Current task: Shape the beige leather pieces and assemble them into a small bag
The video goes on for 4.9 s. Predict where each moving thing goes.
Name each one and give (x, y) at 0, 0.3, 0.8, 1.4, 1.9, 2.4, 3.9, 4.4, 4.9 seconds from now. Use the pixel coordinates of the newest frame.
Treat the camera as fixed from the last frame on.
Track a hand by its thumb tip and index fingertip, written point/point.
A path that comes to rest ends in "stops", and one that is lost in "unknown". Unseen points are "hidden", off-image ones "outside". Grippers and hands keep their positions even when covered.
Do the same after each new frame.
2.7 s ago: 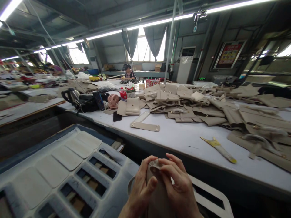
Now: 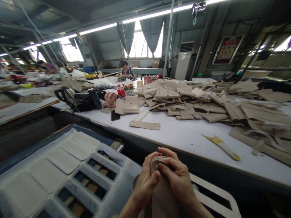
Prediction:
beige leather bag with studded base panel: (161, 191) (161, 192) (161, 193) (161, 194) (162, 196) (161, 192) (159, 209) (147, 193) (157, 188)
left hand: (158, 172)/(158, 155) (166, 175)/(159, 155) (164, 173)/(159, 156) (161, 170)/(159, 158) (161, 171)/(158, 159) (157, 168)/(155, 160) unknown
right hand: (160, 163)/(156, 164) (159, 165)/(157, 166) (161, 163)/(159, 165) (162, 161)/(164, 167) (161, 162)/(164, 168) (173, 164)/(170, 165) (173, 200)/(165, 197) (155, 185)/(155, 190) (167, 184)/(169, 192)

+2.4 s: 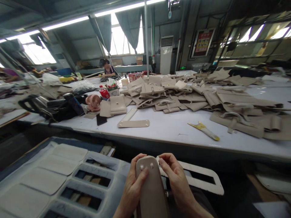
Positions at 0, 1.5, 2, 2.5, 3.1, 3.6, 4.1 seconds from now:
beige leather bag with studded base panel: (151, 188) (150, 204) (137, 193) (147, 185) (158, 188) (156, 184) (157, 188)
right hand: (160, 158)/(158, 159) (162, 193)/(156, 191) (144, 182)/(145, 187) (155, 179)/(159, 185) (161, 170)/(155, 164) (167, 187)/(164, 196) (162, 174)/(157, 173)

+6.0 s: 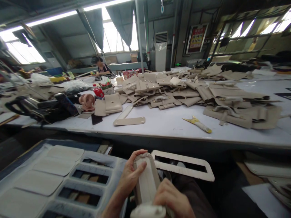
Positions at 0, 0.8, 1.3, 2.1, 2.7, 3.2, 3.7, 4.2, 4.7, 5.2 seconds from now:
beige leather bag with studded base panel: (147, 186) (147, 188) (145, 195) (145, 207) (147, 204) (147, 204) (149, 204) (145, 197) (148, 193) (146, 187)
left hand: (145, 159)/(146, 152) (139, 161)/(141, 155) (136, 161)/(139, 153) (125, 163)/(142, 164) (148, 177)/(143, 158) (150, 177)/(145, 158) (144, 169)/(143, 157) (126, 168)/(138, 155) (139, 161)/(139, 155) unknown

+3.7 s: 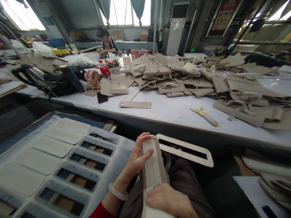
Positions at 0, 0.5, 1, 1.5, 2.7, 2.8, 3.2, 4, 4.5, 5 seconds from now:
beige leather bag with studded base panel: (154, 176) (151, 170) (153, 168) (150, 163) (149, 157) (149, 157) (149, 157) (149, 160) (149, 157) (149, 156)
left hand: (151, 148)/(150, 137) (135, 144)/(145, 135) (147, 140)/(145, 135) unknown

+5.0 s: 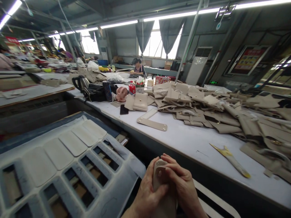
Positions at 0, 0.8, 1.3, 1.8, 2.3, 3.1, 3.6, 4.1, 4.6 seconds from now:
beige leather bag with studded base panel: (164, 190) (166, 192) (163, 190) (162, 192) (167, 198) (163, 195) (169, 197) (167, 194) (163, 201)
left hand: (165, 184)/(159, 159) (163, 176)/(159, 161) (159, 167)/(157, 161) (158, 168)/(156, 163) (158, 163)/(164, 159) (159, 190)/(150, 170) (160, 167)/(166, 163) (157, 166)/(163, 164) (156, 167)/(161, 165)
right hand: (166, 169)/(164, 169) (165, 163)/(163, 160) (166, 181)/(168, 169) (165, 179)/(163, 174) (174, 177)/(165, 175) (169, 199)/(167, 185) (172, 181)/(173, 163) (177, 200)/(171, 201) unknown

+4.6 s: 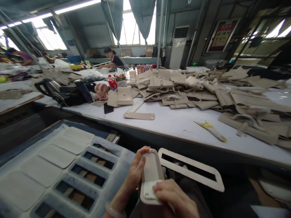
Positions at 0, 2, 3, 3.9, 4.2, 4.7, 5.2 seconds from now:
beige leather bag with studded base panel: (152, 183) (151, 182) (152, 176) (152, 172) stops

